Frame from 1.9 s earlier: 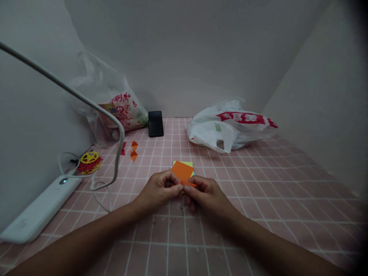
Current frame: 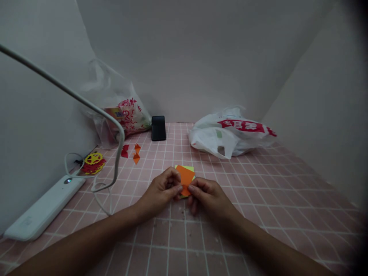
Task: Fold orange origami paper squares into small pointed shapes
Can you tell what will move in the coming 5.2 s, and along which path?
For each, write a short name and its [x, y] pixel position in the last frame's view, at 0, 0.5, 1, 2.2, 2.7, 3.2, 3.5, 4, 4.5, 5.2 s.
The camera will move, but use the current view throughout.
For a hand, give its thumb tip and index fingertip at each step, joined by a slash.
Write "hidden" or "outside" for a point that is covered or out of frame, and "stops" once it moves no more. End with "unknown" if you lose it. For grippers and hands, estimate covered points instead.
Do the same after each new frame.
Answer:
small folded orange origami paper: [185, 191] [188, 187] [186, 182] [187, 181] [188, 186] [187, 189] [187, 189] [186, 185] [186, 188] [187, 191]
left hand: [187, 187]/[178, 183] [184, 188]/[186, 189] [188, 187]/[180, 190] [186, 188]/[182, 190] [185, 185]/[185, 194] [186, 184]/[184, 192] [186, 184]/[184, 192] [183, 189]/[181, 193] [181, 190]/[183, 193] [184, 195]/[186, 200]
right hand: [186, 185]/[189, 194] [189, 180]/[192, 194] [186, 185]/[190, 191] [187, 187]/[191, 182] [188, 187]/[188, 191] [188, 186]/[189, 190] [188, 185]/[189, 190] [183, 192]/[186, 187] [187, 194]/[189, 189] [193, 194]/[189, 187]

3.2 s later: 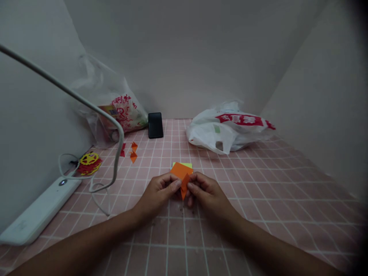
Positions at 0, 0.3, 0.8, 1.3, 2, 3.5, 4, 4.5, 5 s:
left hand: [184, 182]/[182, 190] [184, 182]/[182, 190] [181, 187]/[179, 190] [179, 188]/[181, 191] [182, 193]/[184, 198] [180, 191]/[186, 187] [183, 192]/[186, 184] [186, 193]/[186, 190] [185, 189]/[185, 185]
right hand: [186, 183]/[187, 187] [186, 183]/[187, 188] [180, 190]/[184, 185] [185, 191]/[186, 186] [190, 192]/[186, 185] [192, 188]/[185, 191] stops

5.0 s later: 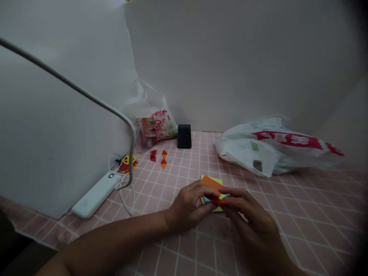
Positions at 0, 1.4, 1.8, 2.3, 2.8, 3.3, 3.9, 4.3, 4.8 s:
small folded orange origami paper: [219, 202] [224, 205] [221, 210] [222, 199] [222, 196] [220, 199] [224, 202] stops
left hand: [220, 204]/[220, 201] [217, 204]/[217, 203] [214, 205]/[218, 205] [217, 202]/[215, 202] [218, 199]/[217, 201] [213, 200]/[212, 202] [214, 200]/[216, 199] [215, 201]/[220, 202] [216, 202]/[216, 203]
right hand: [228, 206]/[219, 205] [229, 207]/[224, 211] [230, 216]/[219, 210] [224, 202]/[223, 205] [223, 199]/[225, 203] [222, 202]/[219, 203] [222, 206]/[222, 203] [227, 207]/[223, 204] [222, 204]/[221, 207]

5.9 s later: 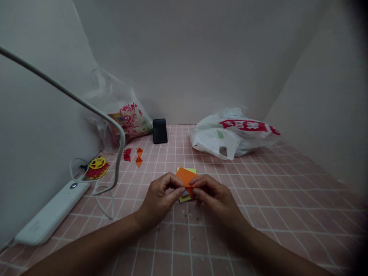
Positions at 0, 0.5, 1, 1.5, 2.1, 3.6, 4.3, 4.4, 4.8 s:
small folded orange origami paper: [189, 189] [189, 188] [187, 186] [188, 193] [187, 187] [181, 185] [184, 191] [185, 193] [187, 194]
left hand: [184, 188]/[182, 188] [185, 185]/[184, 188] [186, 190]/[186, 187] [188, 191]/[184, 195] [191, 190]/[186, 191] [185, 189]/[183, 192] [185, 194]/[186, 198] [185, 194]/[186, 199] [185, 196]/[186, 202]
right hand: [193, 189]/[193, 192] [193, 188]/[195, 191] [193, 190]/[193, 193] [192, 187]/[192, 192] [193, 192]/[194, 196] [192, 197]/[181, 190] [193, 196]/[185, 199] [193, 197]/[185, 200] [192, 195]/[188, 198]

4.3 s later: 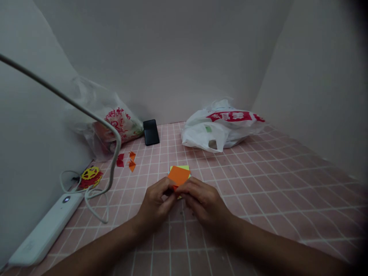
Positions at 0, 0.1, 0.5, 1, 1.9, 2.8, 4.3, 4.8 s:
small folded orange origami paper: [175, 189] [176, 191] [179, 192] [179, 191] [179, 192] [182, 186] [179, 190] [178, 193]
left hand: [177, 192]/[178, 196] [177, 193]/[178, 197] [178, 194]/[179, 200] [176, 193]/[180, 199] [177, 194]/[180, 199] [176, 191]/[178, 195] [180, 187]/[178, 188] [177, 188]/[180, 192]
right hand: [183, 194]/[175, 198] [183, 194]/[176, 198] [183, 192]/[179, 196] [183, 192]/[180, 197] [183, 190]/[183, 200] [188, 185]/[189, 189] [181, 196]/[189, 204] [180, 190]/[186, 201]

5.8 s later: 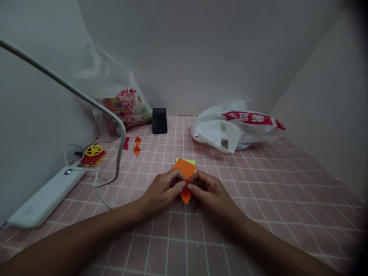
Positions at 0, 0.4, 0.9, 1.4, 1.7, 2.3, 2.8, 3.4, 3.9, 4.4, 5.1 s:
left hand: [186, 183]/[186, 187] [187, 183]/[185, 188] [188, 187]/[186, 191] [188, 186]/[186, 189] [187, 183]/[183, 186] [187, 182]/[183, 186] [187, 184]/[184, 188] [187, 183]/[183, 186] [188, 185]/[184, 188] [187, 185]/[185, 187] [179, 179]/[182, 183]

